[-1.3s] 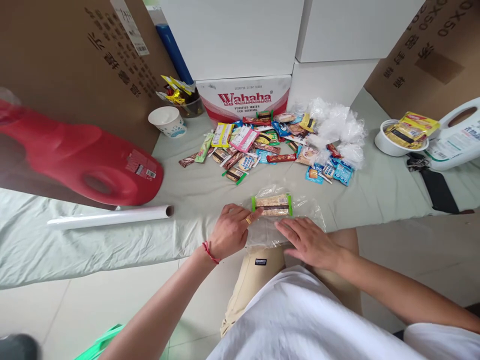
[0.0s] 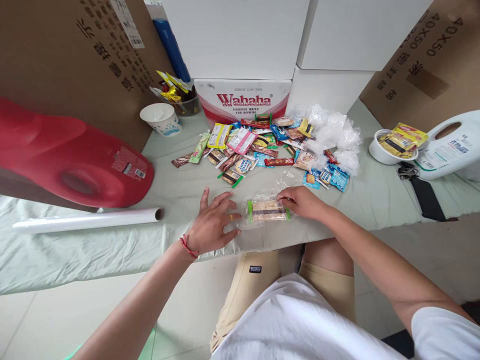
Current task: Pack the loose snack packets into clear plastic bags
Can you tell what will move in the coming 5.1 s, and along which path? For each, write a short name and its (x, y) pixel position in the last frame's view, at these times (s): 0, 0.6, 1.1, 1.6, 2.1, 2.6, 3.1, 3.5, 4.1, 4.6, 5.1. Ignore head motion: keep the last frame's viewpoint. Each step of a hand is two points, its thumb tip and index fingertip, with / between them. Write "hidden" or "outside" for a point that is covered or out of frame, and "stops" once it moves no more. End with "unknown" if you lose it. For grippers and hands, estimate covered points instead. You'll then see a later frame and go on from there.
clear plastic wrap: (274, 203) (272, 202) (271, 202) (275, 203) (274, 202) (275, 202) (272, 196) (269, 201) (267, 210) (274, 206) (279, 206)
left hand: (237, 229)/(241, 221) (247, 223)/(247, 218) (233, 213)/(227, 200) (249, 206)/(248, 200) (252, 202)/(248, 200) (246, 199)/(245, 202) (248, 198)/(245, 198) (246, 204)/(246, 201) (237, 206)/(234, 200) (263, 211)/(265, 211) (267, 204)/(270, 205)
right hand: (282, 200)/(275, 203) (279, 197)/(274, 198) (281, 193)/(273, 180) (282, 187)/(261, 178) (259, 173)/(257, 176) (271, 186)/(263, 184) (270, 193)/(261, 172) (257, 184)/(259, 187) (266, 222)/(248, 216) (270, 242)/(263, 238) (291, 207)/(291, 208)

